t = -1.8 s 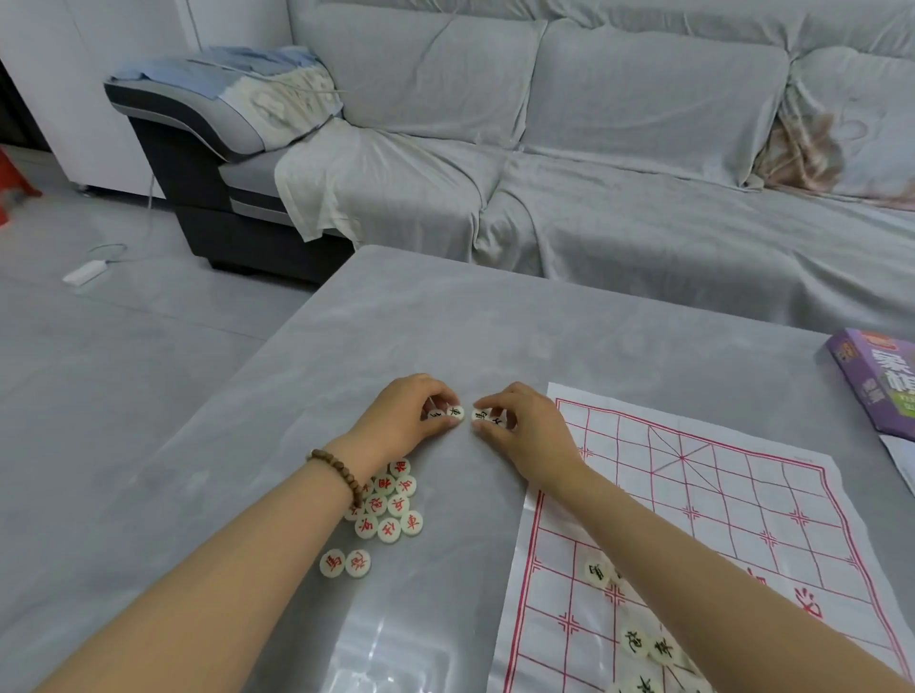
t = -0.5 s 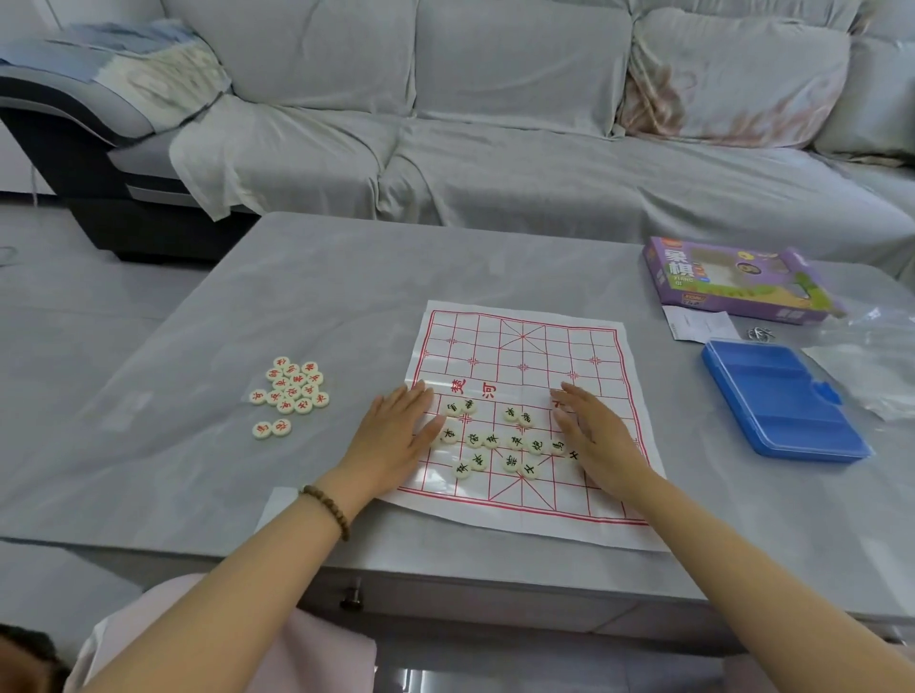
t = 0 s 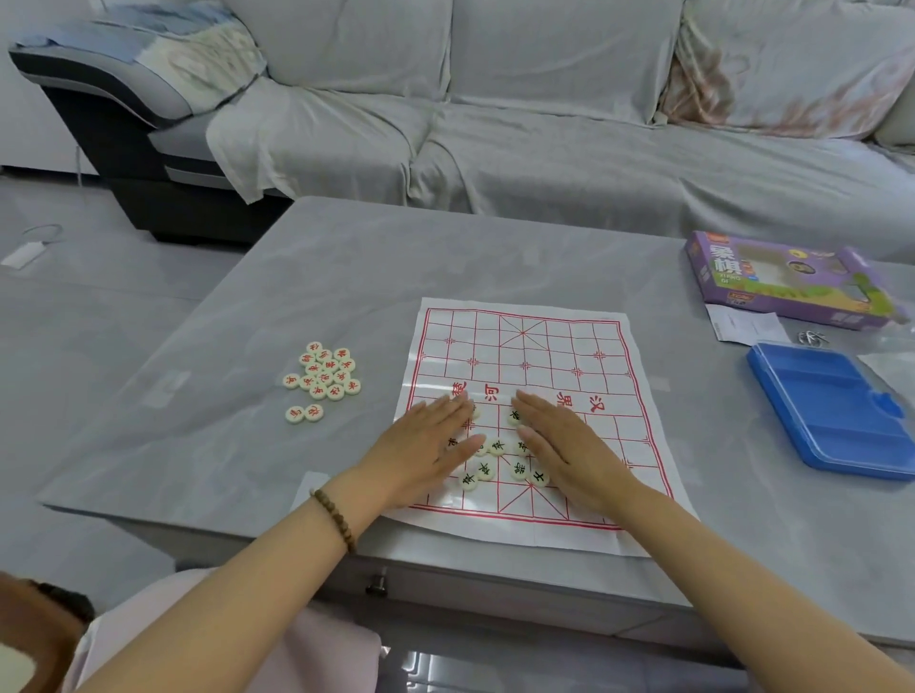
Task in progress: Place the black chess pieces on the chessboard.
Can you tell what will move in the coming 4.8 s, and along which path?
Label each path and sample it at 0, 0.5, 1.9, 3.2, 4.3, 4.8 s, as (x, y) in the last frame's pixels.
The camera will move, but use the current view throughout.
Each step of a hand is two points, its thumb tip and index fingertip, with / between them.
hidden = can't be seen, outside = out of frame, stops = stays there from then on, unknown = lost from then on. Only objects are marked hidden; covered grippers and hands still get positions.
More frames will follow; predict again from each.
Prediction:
pair of red-marked chess pieces: hidden hidden (479, 349) (504, 356) stops
pair of red-marked chess pieces: hidden hidden hidden (303, 392) (452, 348) (468, 346)
pair of red-marked chess pieces: hidden hidden hidden (340, 391) (534, 351) (522, 348)
left hand: (481, 438)/(476, 391) (389, 402)/(367, 343) (492, 349)/(489, 336) (313, 401)/(315, 376) (465, 350)/(466, 336) (441, 349)/(435, 315)
right hand: (521, 429)/(512, 396) (443, 407)/(437, 367) (519, 357)/(519, 345) (343, 396)/(332, 376) (521, 363)/(518, 344) (500, 354)/(497, 336)

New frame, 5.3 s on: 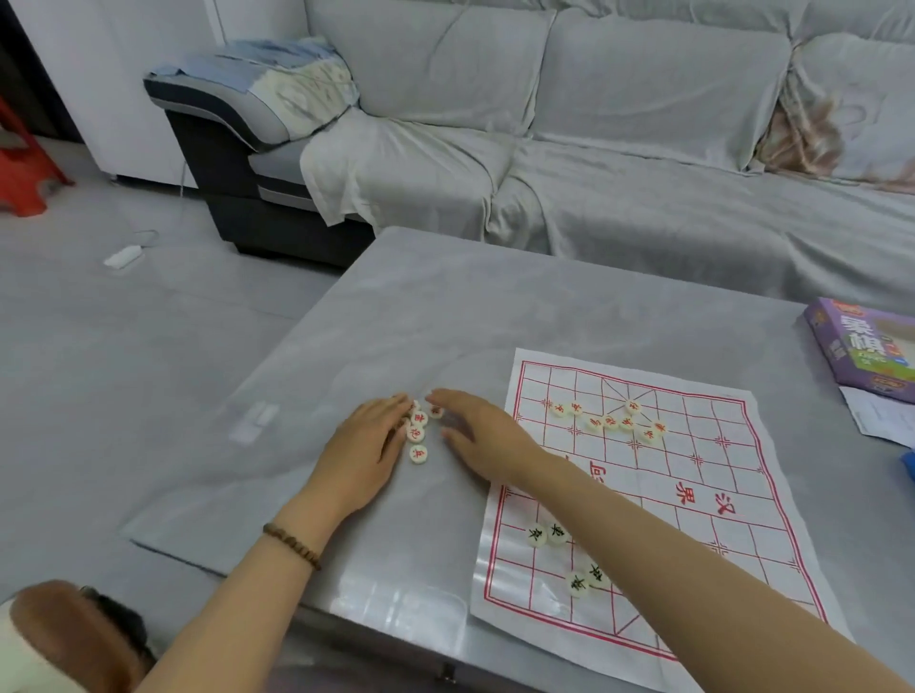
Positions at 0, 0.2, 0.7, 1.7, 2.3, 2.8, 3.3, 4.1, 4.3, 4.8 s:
pair of red-marked chess pieces: hidden (379, 435) (379, 435) (594, 386) stops
pair of red-marked chess pieces: hidden (430, 419) (431, 427) (659, 405) (665, 412) stops
pair of red-marked chess pieces: hidden hidden hidden hidden hidden (391, 446) (397, 444) (628, 438) (631, 436) hidden
pair of red-marked chess pieces: hidden hidden hidden hidden (415, 459) (431, 458) (434, 454) (692, 447) (690, 443) hidden
left hand: (405, 424)/(411, 393) (395, 439)/(402, 405) (393, 437)/(396, 411) (611, 391)/(615, 371) (413, 417)/(426, 408) (392, 460)/(403, 421) (412, 450)/(418, 422) (647, 446)/(648, 429) (641, 435)/(640, 417) (658, 467)/(639, 426)
right hand: (445, 426)/(429, 393) (427, 428)/(417, 409) (413, 431)/(413, 413) (659, 405)/(664, 392) (464, 442)/(456, 413) (415, 461)/(408, 432) (418, 456)/(418, 435) (687, 442)/(693, 430) (691, 438)/(690, 422) (700, 484)/(684, 438)

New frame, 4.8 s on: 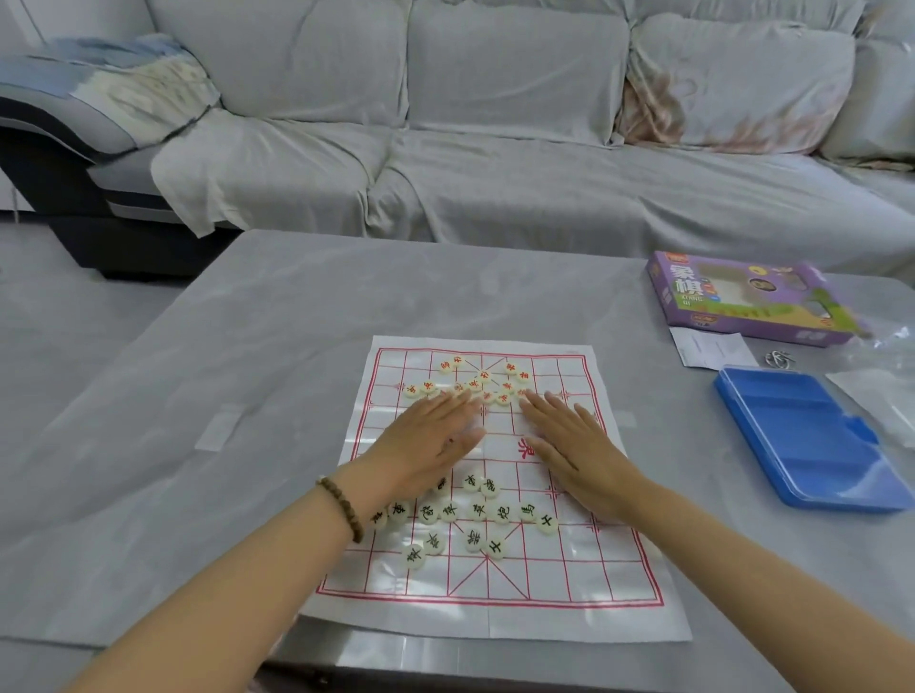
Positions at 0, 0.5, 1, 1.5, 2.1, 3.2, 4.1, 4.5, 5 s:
black soldier chess piece: hidden hidden hidden (501, 508) (610, 515) (641, 512) stops
black soldier chess piece: hidden hidden hidden hidden hidden hidden (388, 535) (397, 528) (497, 470)
left hand: (484, 429)/(481, 393) (451, 481)/(451, 442) (503, 531)/(510, 495) (518, 509)/(510, 486) (602, 507)/(591, 462) (533, 515)/(515, 455) (390, 548)/(399, 505) (407, 543)/(416, 509) (514, 477)/(511, 454)
right hand: (531, 437)/(523, 397) (566, 490)/(552, 445) (550, 542)/(539, 509) (590, 493)/(586, 470) (626, 517)/(620, 491) (634, 517)/(632, 492) (480, 512)/(469, 489) (482, 516)/(472, 491) (575, 459)/(568, 433)

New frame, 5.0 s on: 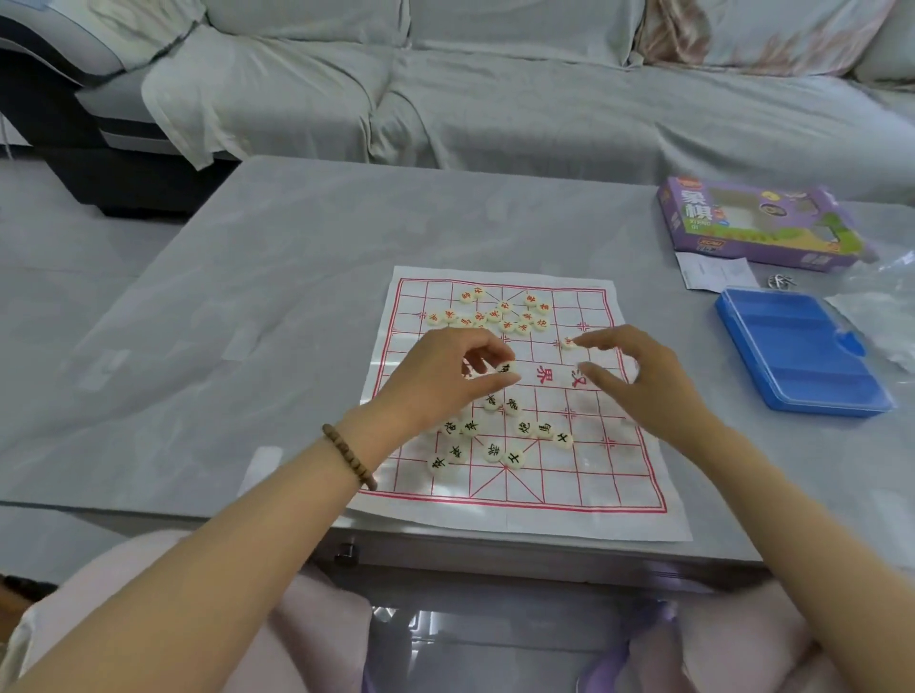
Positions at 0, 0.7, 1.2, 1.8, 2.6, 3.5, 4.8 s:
black soldier chess piece: (506, 369) (576, 401) (570, 409) stops
black cannon chess piece: (525, 426) (525, 426) (525, 426) (526, 425) (617, 439) (608, 442) (608, 442)
left hand: (522, 373)/(518, 356) (545, 381)/(540, 370) (473, 372)/(470, 369) (476, 381)/(474, 353) (579, 413)/(565, 401) (481, 325)/(476, 321) (410, 389)/(429, 375)
right hand: (578, 363)/(572, 340) (577, 409)/(570, 385) (567, 413)/(562, 395) (519, 426)/(518, 403) (616, 442)/(604, 413) (596, 411)/(595, 384) (504, 466)/(476, 423)

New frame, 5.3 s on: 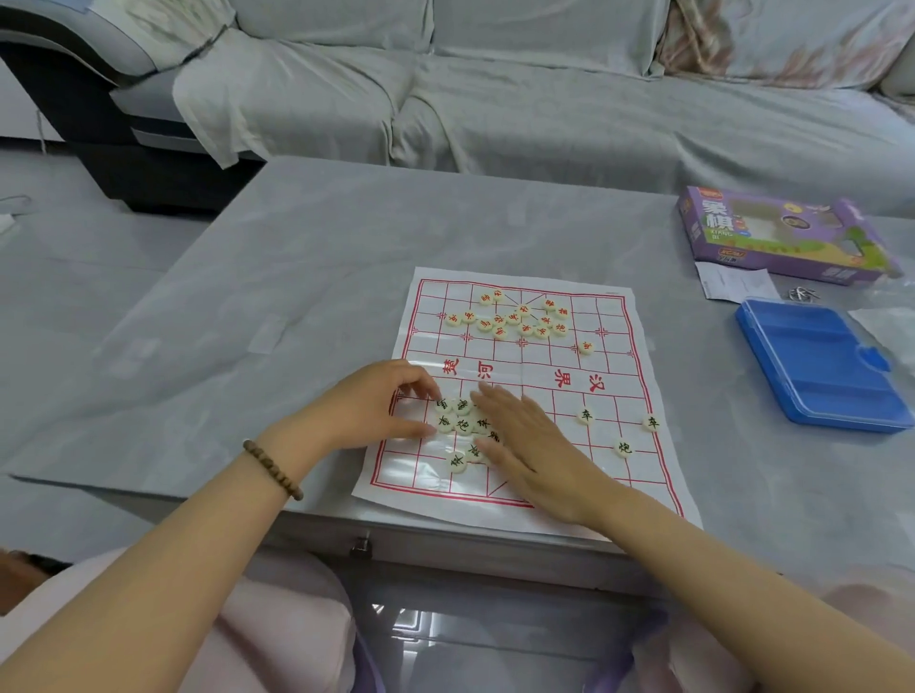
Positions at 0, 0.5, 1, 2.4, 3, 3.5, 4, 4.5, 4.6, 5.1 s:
black soldier chess piece: (443, 406) (457, 383) (530, 402) (522, 414) (522, 414) (522, 414) (522, 414) (522, 414) (522, 414) hidden
black chariot chess piece: hidden hidden hidden (479, 405) (545, 395) (674, 515) (682, 512) (675, 517) stops
left hand: (438, 429)/(445, 397) (465, 392)/(462, 371) (553, 407)/(523, 391) (486, 405)/(489, 392) (515, 405)/(502, 392) (542, 404)/(539, 392) (538, 403)/(537, 396) (477, 399)/(479, 392) (468, 409)/(474, 399) (446, 408)/(455, 391)
right hand: (479, 439)/(470, 388) (566, 364)/(550, 347) (558, 383)/(550, 371) (578, 341)/(575, 333) (538, 398)/(532, 377) (669, 528)/(663, 502) (673, 518)/(667, 492) (551, 437)/(543, 421) (534, 438)/(523, 424) (499, 415)/(503, 406)

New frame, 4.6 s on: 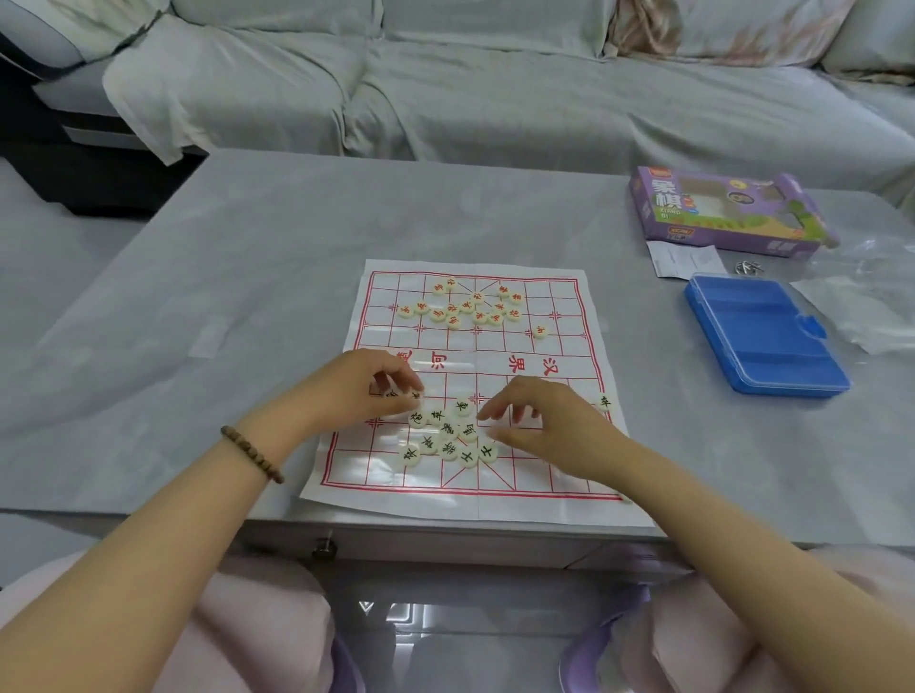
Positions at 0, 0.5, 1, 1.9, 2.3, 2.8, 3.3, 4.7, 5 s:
black chariot chess piece: hidden (460, 408) (370, 438) (326, 481) stops
black soldier chess piece: hidden hidden hidden (406, 403) (406, 403) (406, 403) (406, 403) (479, 387) (483, 390)
left hand: (421, 401)/(426, 390) (398, 401)/(407, 383) (336, 488)/(354, 405) (330, 502)/(341, 405) (320, 502)/(338, 405) (365, 402)/(372, 371) (396, 419)/(411, 390) (483, 394)/(491, 372) (445, 375)/(465, 356)
right hand: (486, 426)/(475, 413) (452, 405)/(457, 395) (366, 437)/(369, 431) (319, 483)/(320, 465) (318, 490)/(321, 471) (490, 401)/(478, 388) (470, 467)/(465, 444) (508, 369)/(505, 357) (485, 390)/(469, 372)

